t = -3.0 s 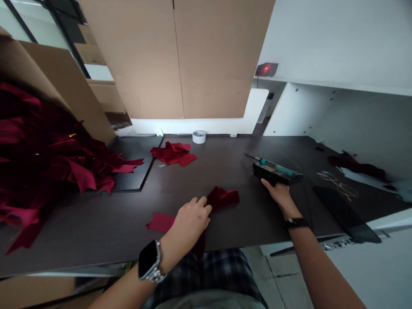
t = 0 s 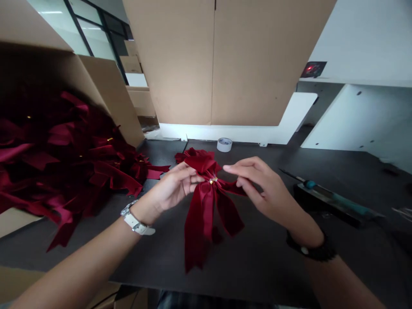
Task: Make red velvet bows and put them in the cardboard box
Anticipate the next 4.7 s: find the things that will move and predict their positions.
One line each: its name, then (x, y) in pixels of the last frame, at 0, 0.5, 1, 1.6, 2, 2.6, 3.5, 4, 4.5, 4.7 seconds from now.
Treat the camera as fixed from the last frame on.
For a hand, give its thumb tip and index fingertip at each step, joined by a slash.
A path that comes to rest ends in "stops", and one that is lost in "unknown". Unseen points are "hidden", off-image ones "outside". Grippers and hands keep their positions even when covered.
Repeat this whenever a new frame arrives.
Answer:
red velvet bow: (210, 191) (211, 230) (252, 284) (228, 219) stops
short red velvet strip: hidden hidden hidden hidden (192, 163) (227, 186) (230, 191) (227, 191) (228, 190) (226, 185)
left hand: (198, 167)/(192, 167) (217, 211)/(214, 211) (206, 193)/(207, 197) (193, 169)/(191, 165) (192, 166)/(189, 165) (226, 194)/(221, 195) (229, 199)/(222, 192) (225, 195)/(223, 196) (225, 192)/(220, 196) (223, 189)/(218, 192)
right hand: (245, 180)/(224, 173) (234, 229)/(215, 234) (269, 297)/(248, 293) (226, 199)/(221, 199) (226, 199)/(222, 202) (230, 190)/(227, 190) (231, 189)/(236, 191) (229, 189)/(231, 192) (237, 182)/(235, 190) (247, 176)/(241, 181)

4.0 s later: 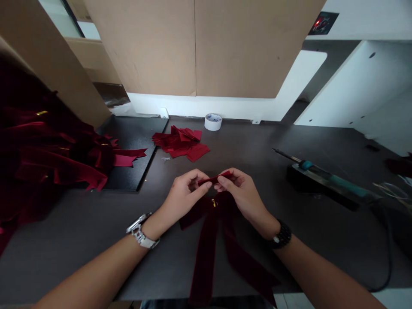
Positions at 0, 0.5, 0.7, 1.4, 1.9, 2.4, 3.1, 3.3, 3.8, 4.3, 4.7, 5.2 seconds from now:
red velvet bow: (215, 209) (215, 209) (215, 209) (211, 208) (211, 204) (211, 204) (211, 200) (211, 200) (213, 196) (225, 206) (207, 190) (205, 192)
short red velvet strip: (214, 179) (215, 178) (213, 171) (220, 191) (220, 194) (218, 193) (215, 188) (215, 188) (214, 188) (210, 186) (207, 184) (204, 189)
left hand: (211, 183)/(209, 185) (211, 181)/(206, 184) (209, 178)/(203, 181) (209, 210)/(209, 202) (215, 204)/(215, 201) (218, 218)/(214, 203) (214, 208)/(211, 197) (214, 207)/(212, 195) (212, 203)/(211, 188) (217, 206)/(222, 202) (207, 184)/(206, 187) (208, 183)/(206, 190)
right hand: (216, 177)/(219, 179) (226, 168)/(224, 176) (239, 160)/(231, 165) (217, 203)/(213, 192) (216, 205)/(216, 201) (212, 206)/(215, 205) (213, 187)/(215, 191) (214, 186)/(215, 190) (213, 184)/(218, 188) (213, 193)/(214, 202) (212, 214)/(212, 204) (209, 201)/(206, 195)

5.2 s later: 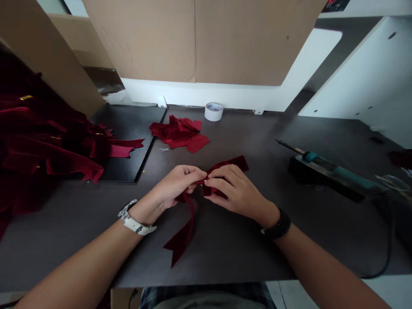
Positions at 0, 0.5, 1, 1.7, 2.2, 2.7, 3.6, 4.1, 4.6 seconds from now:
red velvet bow: (205, 183) (207, 184) (209, 184) (212, 184) (212, 184) (213, 183) (215, 188) (213, 186) (212, 184)
short red velvet strip: (204, 180) (209, 182) (211, 178) (215, 179) (212, 179) (211, 180) (214, 185) (213, 182) (211, 180)
left hand: (209, 174)/(206, 182) (213, 176)/(207, 182) (215, 179)/(209, 184) (216, 179)/(212, 185) (210, 178)/(208, 184) (210, 180)/(208, 186) (213, 186)/(210, 191) unknown
right hand: (209, 192)/(206, 186) (211, 187)/(213, 192) (211, 182)/(214, 182) (215, 179)/(219, 184) (216, 180)/(215, 179) (244, 147)/(240, 159) (231, 161)/(225, 142) (206, 290)/(173, 272) (270, 243)/(253, 219)

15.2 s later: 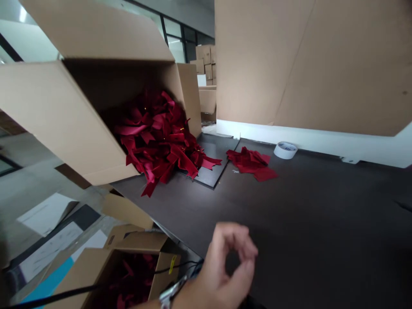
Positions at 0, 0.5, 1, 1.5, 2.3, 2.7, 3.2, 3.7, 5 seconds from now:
red velvet bow: (192, 159) (197, 157) (213, 151) (275, 201) (276, 224) (277, 232) stops
short red velvet strip: hidden hidden hidden hidden hidden hidden (263, 170) (303, 188) (289, 196)
left hand: (251, 264)/(249, 238) (197, 153)/(195, 152) (214, 145)/(211, 145) (261, 188)/(264, 190) (245, 186)/(246, 190) (249, 179)/(251, 180) (259, 171)/(260, 173) (285, 182)/(283, 185) (288, 204)/(288, 207)

